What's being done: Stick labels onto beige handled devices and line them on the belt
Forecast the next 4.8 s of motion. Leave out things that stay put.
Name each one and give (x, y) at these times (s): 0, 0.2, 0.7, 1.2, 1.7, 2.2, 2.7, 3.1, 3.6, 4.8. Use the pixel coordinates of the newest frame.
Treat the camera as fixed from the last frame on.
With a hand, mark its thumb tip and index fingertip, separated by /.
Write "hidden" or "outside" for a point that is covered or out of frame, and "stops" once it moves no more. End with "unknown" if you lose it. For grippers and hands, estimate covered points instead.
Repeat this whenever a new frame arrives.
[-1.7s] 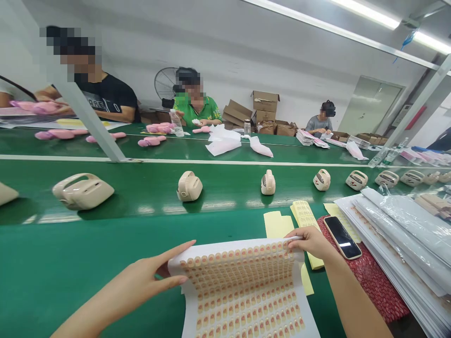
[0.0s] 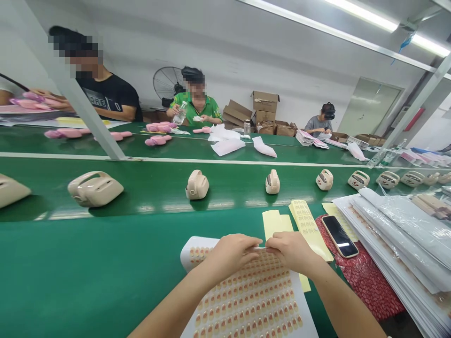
white sheet of orange stickers: (248, 299) (248, 298) (248, 296) (247, 298) (240, 297) (239, 289) (244, 278) (247, 280) (246, 276) (246, 274)
left hand: (259, 250)/(261, 253) (255, 249)/(258, 257) (247, 248)/(250, 257) (235, 249)/(227, 265) (213, 248)/(210, 259) (194, 227)/(182, 239) (210, 222)/(207, 226) (243, 244)/(241, 231) (240, 241)/(233, 227) (228, 244)/(223, 235)
right hand: (272, 248)/(270, 254) (276, 249)/(274, 255) (269, 245)/(268, 251) (274, 243)/(276, 249) (285, 236)/(286, 240) (289, 217)/(294, 225) (276, 218)/(276, 210) (262, 230)/(265, 219) (262, 232)/(266, 218) (275, 238)/(277, 227)

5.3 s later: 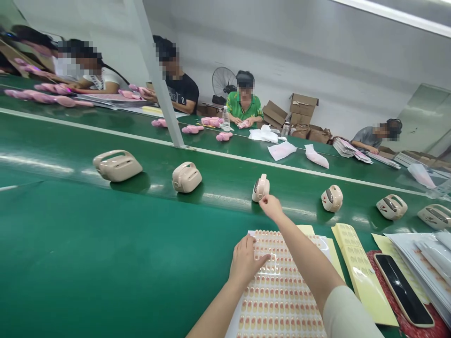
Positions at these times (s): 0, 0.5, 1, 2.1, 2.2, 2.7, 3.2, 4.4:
beige handled device: (261, 189) (261, 189) (261, 189) (261, 189) (261, 189) (269, 191) (255, 249) (225, 232)
left hand: (266, 254)/(258, 243) (268, 256)/(258, 253) (268, 256)/(258, 255) (267, 257)/(260, 253) (266, 256)/(261, 252) (267, 254)/(260, 250) (233, 242)/(244, 229) (208, 229)/(219, 218)
right hand: (262, 205)/(260, 206) (258, 231)/(256, 233) (258, 229)/(257, 234) (258, 230)/(257, 233) (257, 228)/(258, 229) (270, 193)/(272, 191) (264, 224)/(266, 223) (253, 235)/(250, 237)

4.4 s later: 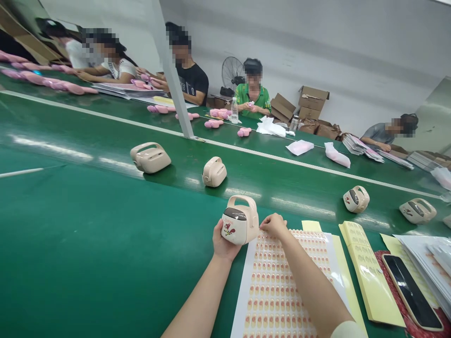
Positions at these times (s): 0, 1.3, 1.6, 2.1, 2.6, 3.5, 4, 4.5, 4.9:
beige handled device: (240, 223) (237, 218) (237, 217) (238, 218) (246, 226) (316, 273) (311, 269) (313, 270) (330, 280)
left hand: (221, 219)/(230, 210) (218, 220)/(227, 208) (218, 219)/(227, 208) (221, 218)/(231, 210) (228, 219)/(232, 212) (267, 260)/(272, 236) (268, 259)/(271, 237) (274, 264)/(272, 238) (292, 274)/(286, 245)
right hand: (261, 227)/(259, 229) (258, 228)/(256, 229) (257, 227)/(255, 230) (260, 223)/(258, 214) (273, 214)/(268, 209) (363, 268)/(358, 260) (374, 268)/(368, 266) (375, 265)/(373, 268) (378, 262)/(375, 268)

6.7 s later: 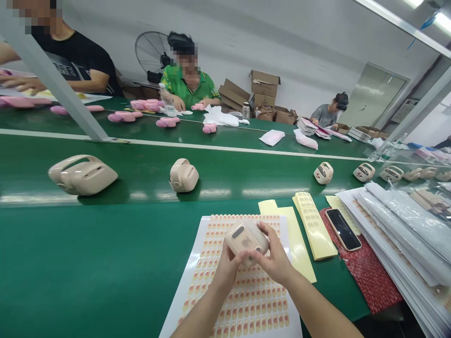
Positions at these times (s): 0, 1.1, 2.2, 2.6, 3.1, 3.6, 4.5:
beige handled device: (247, 242) (238, 242) (227, 236) (227, 235) (228, 235) (229, 236) (232, 233)
left hand: (245, 246)/(239, 229) (225, 236)/(231, 229) (208, 235)/(219, 220) (210, 235)/(225, 220) (212, 235)/(225, 221) (212, 237)/(228, 222) (231, 243)/(224, 222)
right hand: (251, 253)/(258, 224) (287, 231)/(288, 224) (269, 218)/(270, 223) (241, 230)/(246, 235) (242, 231)/(246, 234) (238, 241)/(244, 221) (276, 219)/(274, 218)

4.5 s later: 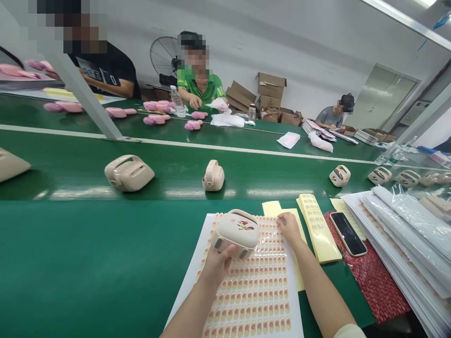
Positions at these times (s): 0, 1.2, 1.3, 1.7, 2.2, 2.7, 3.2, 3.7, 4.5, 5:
beige handled device: (236, 233) (257, 248) (256, 248) (258, 250) (256, 252) (267, 173) (277, 176) stops
beige handled device: (214, 177) (214, 177) (214, 177) (214, 177) (214, 177) (214, 177) (215, 169) (220, 211) (248, 241) (247, 242)
left hand: (235, 243)/(228, 222) (257, 261)/(254, 232) (257, 260)/(254, 231) (257, 262)/(255, 233) (256, 273)/(246, 229) (262, 249)/(262, 248) (261, 250)/(262, 252) (207, 234)/(231, 217) (223, 234)/(233, 225) (221, 236)/(233, 227)
right hand: (279, 220)/(278, 219) (261, 243)/(256, 245) (262, 246)/(253, 242) (255, 249)/(258, 217) (264, 224)/(272, 228) (271, 172)/(273, 170) (222, 173)/(228, 170) (243, 195)/(246, 206) (321, 225)/(319, 228) (323, 226)/(319, 227)

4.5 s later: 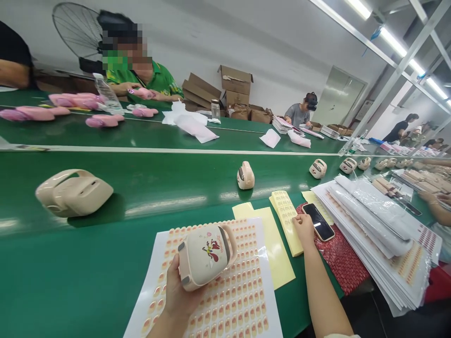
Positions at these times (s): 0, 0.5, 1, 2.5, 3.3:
beige handled device: (206, 255) (201, 258) (204, 259) (204, 253) (187, 253)
left hand: (182, 252)/(197, 238) (177, 254)/(196, 240) (184, 256)/(202, 241) (202, 252)/(198, 236) (157, 259)/(179, 234)
right hand: (295, 218)/(293, 221) (296, 218)/(293, 220) (296, 218)/(295, 219) (220, 246)/(224, 246) (288, 216)/(286, 215)

